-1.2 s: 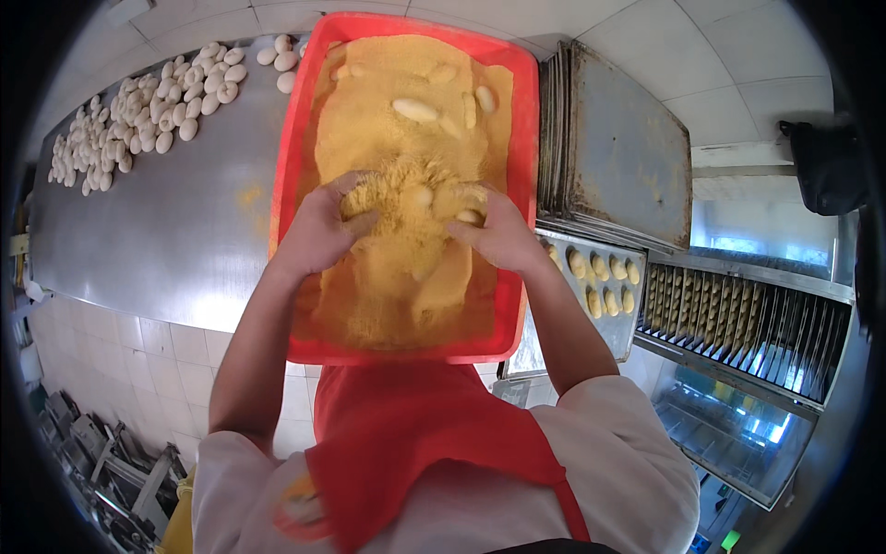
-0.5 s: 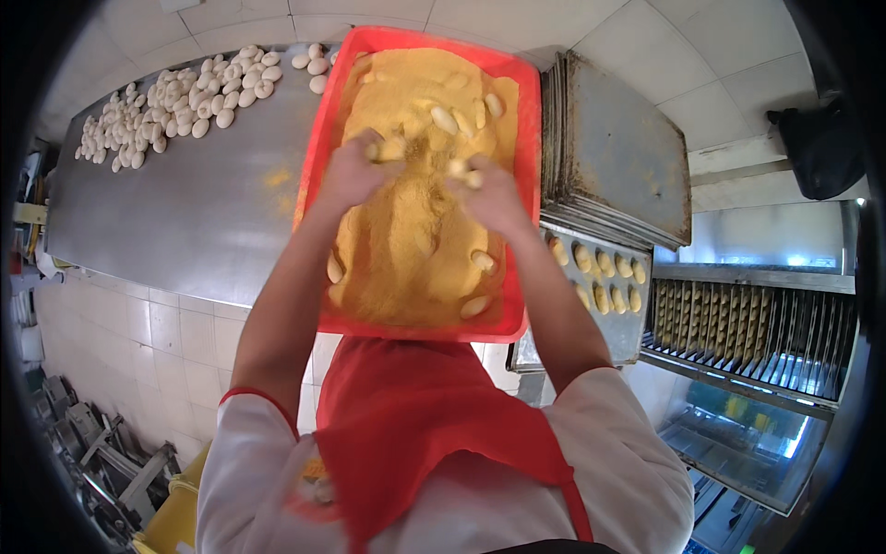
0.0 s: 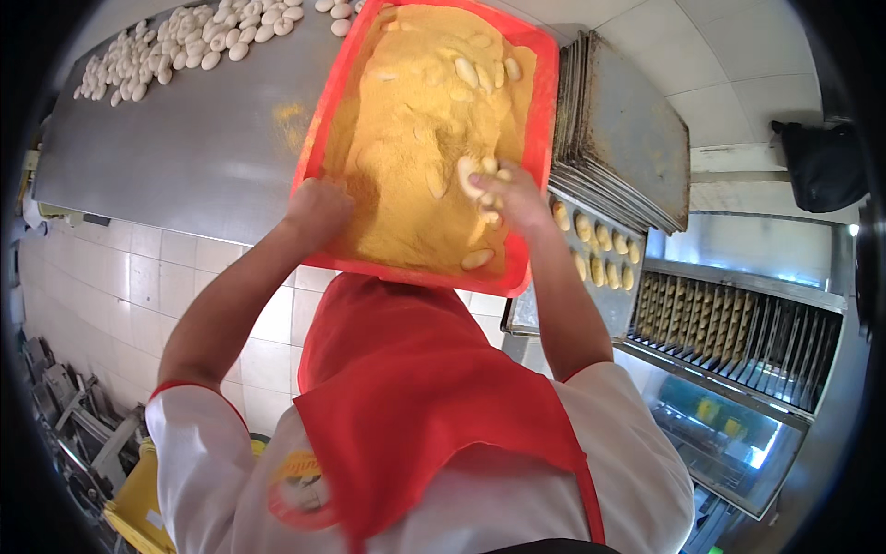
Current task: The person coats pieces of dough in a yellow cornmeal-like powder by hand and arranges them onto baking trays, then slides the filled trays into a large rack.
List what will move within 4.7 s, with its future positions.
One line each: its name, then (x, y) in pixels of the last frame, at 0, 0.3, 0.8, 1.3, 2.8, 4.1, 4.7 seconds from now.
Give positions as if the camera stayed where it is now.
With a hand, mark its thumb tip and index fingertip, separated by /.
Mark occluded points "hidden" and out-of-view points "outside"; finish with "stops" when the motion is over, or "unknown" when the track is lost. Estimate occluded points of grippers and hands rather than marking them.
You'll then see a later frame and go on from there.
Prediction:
metal baking tray with dough pieces: (579, 277) (579, 277) (579, 277) (579, 277) (579, 277) (602, 301) (648, 357)
handful of coated oval dough pieces: (375, 150) (355, 194) (504, 311) (548, 309) (540, 251) (579, 300) (632, 334)
handful of coated oval dough pieces: (480, 183) (497, 209) (594, 289) (606, 312) (585, 311) (606, 336) (635, 379)
left hand: (334, 214)/(332, 209) (372, 189)/(370, 188) (516, 312)/(512, 303) (563, 303)/(553, 292) (544, 253)/(536, 236) (538, 365)/(548, 324) (605, 364)/(610, 352)
right hand: (471, 174)/(474, 173) (476, 209)/(494, 203) (587, 291)/(590, 282) (598, 316)/(598, 307) (585, 311)/(588, 307) (633, 341)/(631, 335) (636, 399)/(635, 392)

